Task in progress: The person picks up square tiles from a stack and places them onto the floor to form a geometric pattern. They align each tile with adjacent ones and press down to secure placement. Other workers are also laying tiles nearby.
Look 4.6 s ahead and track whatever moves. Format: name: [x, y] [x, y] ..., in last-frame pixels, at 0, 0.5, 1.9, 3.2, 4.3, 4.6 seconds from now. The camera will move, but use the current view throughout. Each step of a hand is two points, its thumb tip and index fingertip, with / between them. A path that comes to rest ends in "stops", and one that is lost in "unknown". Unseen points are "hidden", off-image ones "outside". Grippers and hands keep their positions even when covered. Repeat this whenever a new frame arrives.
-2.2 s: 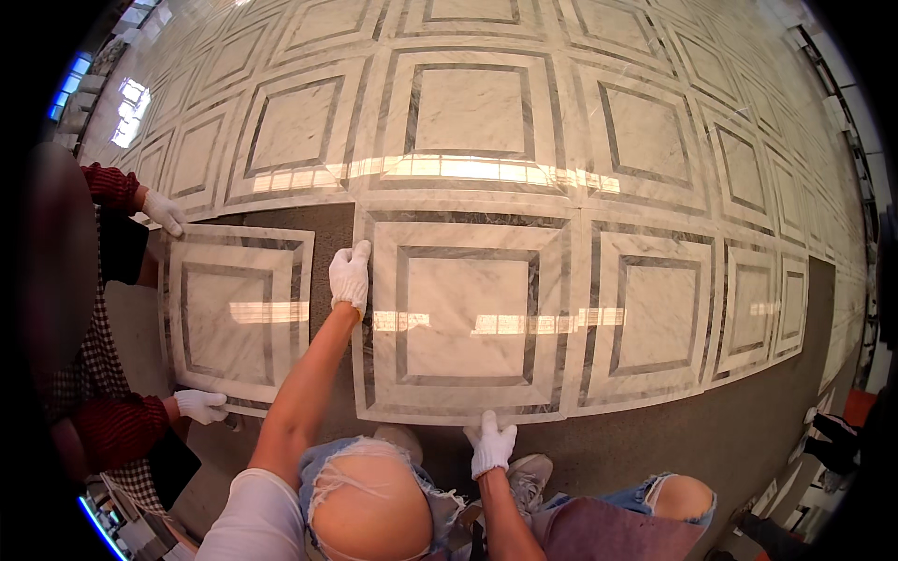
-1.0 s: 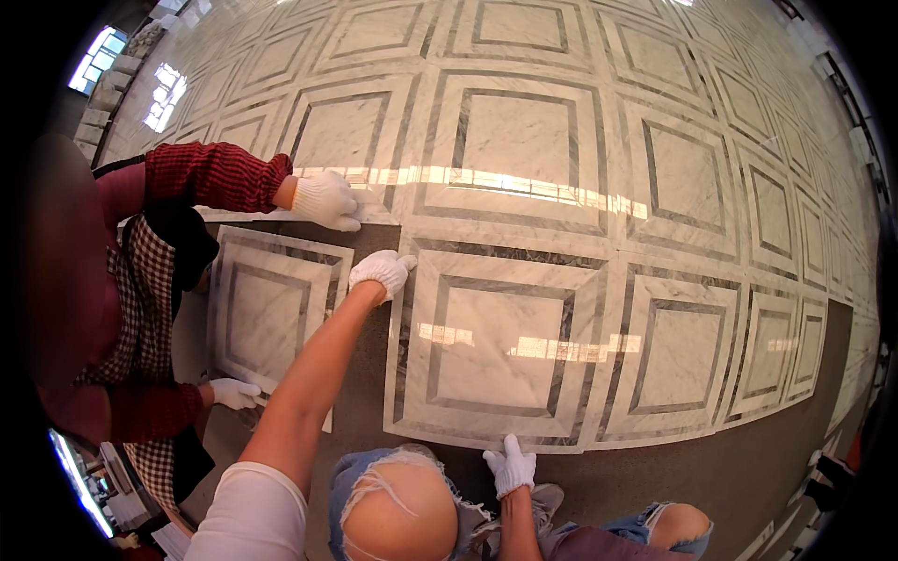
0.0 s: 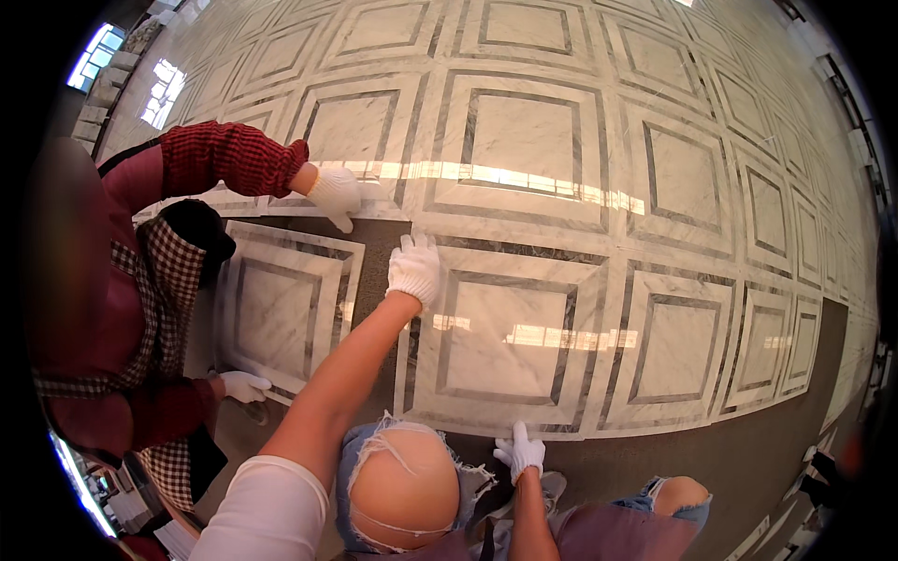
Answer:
left hand: [426, 260]/[423, 241] [426, 259]/[423, 237] [439, 272]/[431, 241] [410, 318]/[400, 317] [414, 321]/[405, 319] [417, 327]/[407, 313]
right hand: [518, 421]/[517, 431] [511, 420]/[510, 435] [546, 413]/[570, 416] [560, 421]/[544, 438] [575, 326]/[594, 306] [557, 311]/[587, 282]

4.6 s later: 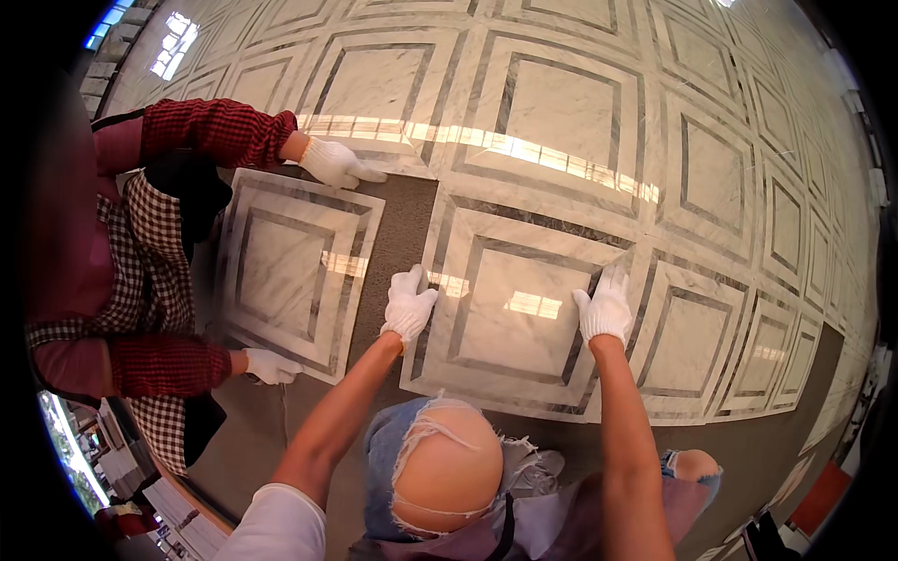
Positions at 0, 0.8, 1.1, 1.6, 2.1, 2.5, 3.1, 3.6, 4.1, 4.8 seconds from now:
left hand: [434, 294]/[423, 278] [432, 299]/[419, 271] [441, 295]/[425, 265] [485, 269]/[478, 219] [484, 273]/[478, 221] [485, 267]/[481, 214] [451, 240]/[428, 217] [433, 232]/[424, 229] [461, 243]/[443, 216] [466, 534]/[483, 510]
right hand: [578, 293]/[611, 268] [580, 299]/[616, 264] [580, 300]/[617, 264] [580, 302]/[617, 262] [577, 304]/[617, 266] [578, 301]/[618, 258] [654, 370]/[678, 337] [628, 375]/[667, 340] [631, 373]/[667, 342] [605, 410]/[634, 386]

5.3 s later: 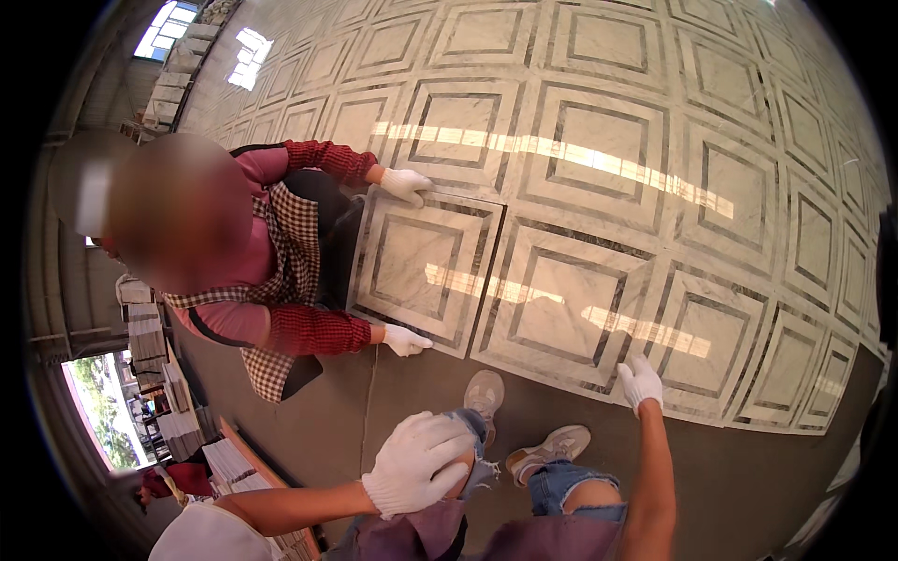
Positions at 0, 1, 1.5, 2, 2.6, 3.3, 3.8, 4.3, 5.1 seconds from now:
left hand: [463, 465]/[471, 441] [277, 550]/[281, 533] outside/[329, 545] [336, 550]/[350, 530] outside/[347, 550] [335, 511]/[349, 503] [395, 522]/[399, 518] [374, 514]/[372, 513] [299, 474]/[299, 477]
right hand: [622, 370]/[635, 357] outside outside outside outside outside outside outside outside

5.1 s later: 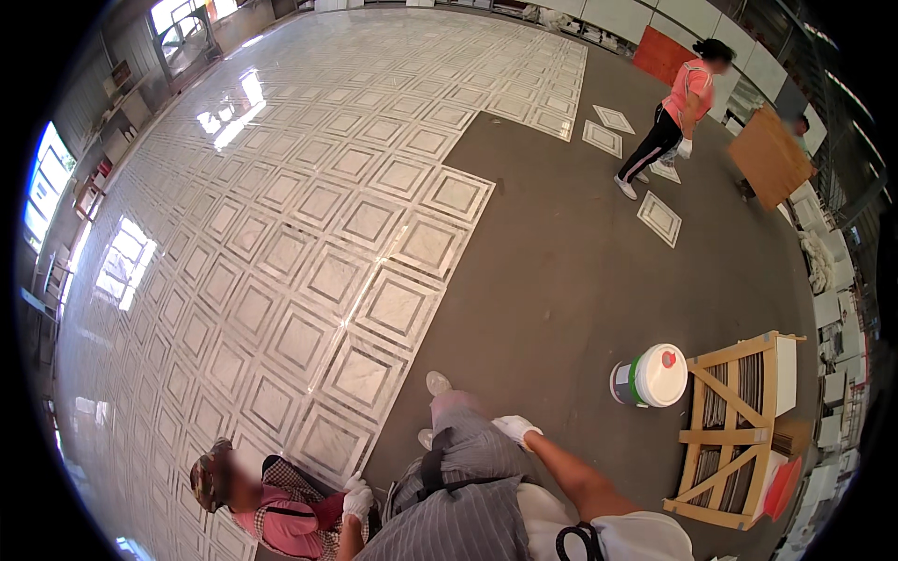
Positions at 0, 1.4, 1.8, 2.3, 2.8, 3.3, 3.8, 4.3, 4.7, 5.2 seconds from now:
left hand: [368, 484]/[373, 489] [420, 473]/[420, 473] [457, 462]/[456, 462] [507, 491]/[504, 489] [587, 502]/[588, 502] [563, 493]/[564, 489] [549, 497]/[550, 494] [547, 485]/[549, 482] [545, 476]/[544, 474] [542, 474]/[541, 472]
right hand: [490, 423]/[491, 423] [491, 334]/[493, 340] [488, 326]/[493, 331] [482, 351]/[483, 350] [508, 378]/[505, 375] [507, 384]/[504, 380] [493, 369]/[488, 365] [472, 364]/[470, 362] [460, 362]/[458, 360] [460, 359]/[458, 357]

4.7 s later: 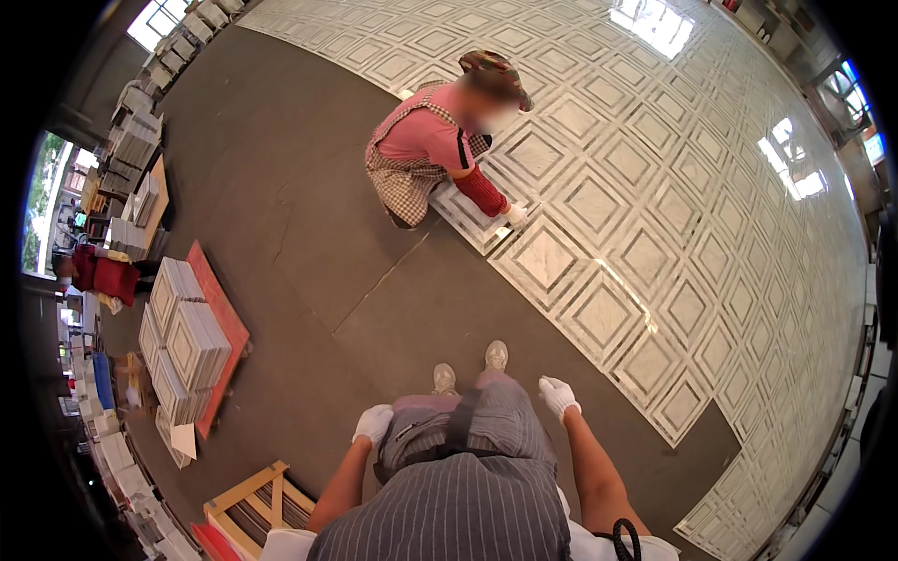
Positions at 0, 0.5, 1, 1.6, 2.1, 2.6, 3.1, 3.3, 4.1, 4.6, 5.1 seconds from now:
right hand: [540, 381]/[541, 377] [543, 382]/[543, 378] [544, 379]/[543, 378] [544, 384]/[544, 381] [548, 381]/[544, 381] [554, 381]/[548, 383] [557, 382]/[552, 385] [555, 385]/[550, 388] [553, 393]/[548, 393] [552, 346]/[565, 334] [548, 317]/[560, 303]

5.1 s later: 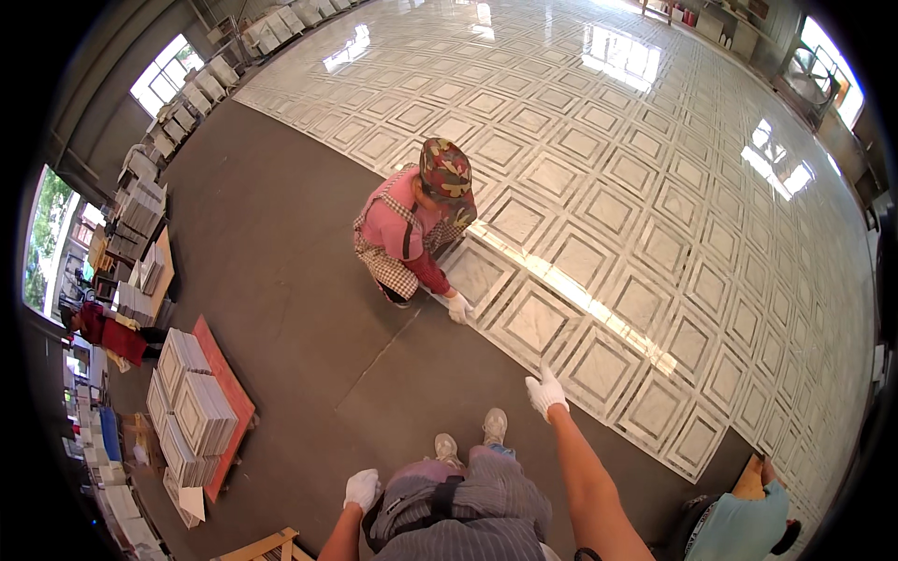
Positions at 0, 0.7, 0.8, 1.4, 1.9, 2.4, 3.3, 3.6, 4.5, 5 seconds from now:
left hand: [374, 474]/[380, 476] [369, 469]/[376, 467] [364, 477]/[371, 475] [320, 518]/[329, 516] [298, 514]/[307, 512] [264, 530]/[273, 530] [198, 509]/[205, 510] [192, 510]/[198, 511] [176, 489]/[179, 490] [187, 487]/[186, 487]
right hand: [530, 382]/[542, 367] [536, 420]/[534, 422] [525, 412]/[523, 418] [418, 419]/[425, 419] [321, 424]/[329, 415] [237, 416]/[242, 412] [202, 449]/[209, 446] [182, 449]/[188, 449] [181, 471]/[186, 468] [189, 460]/[194, 456]

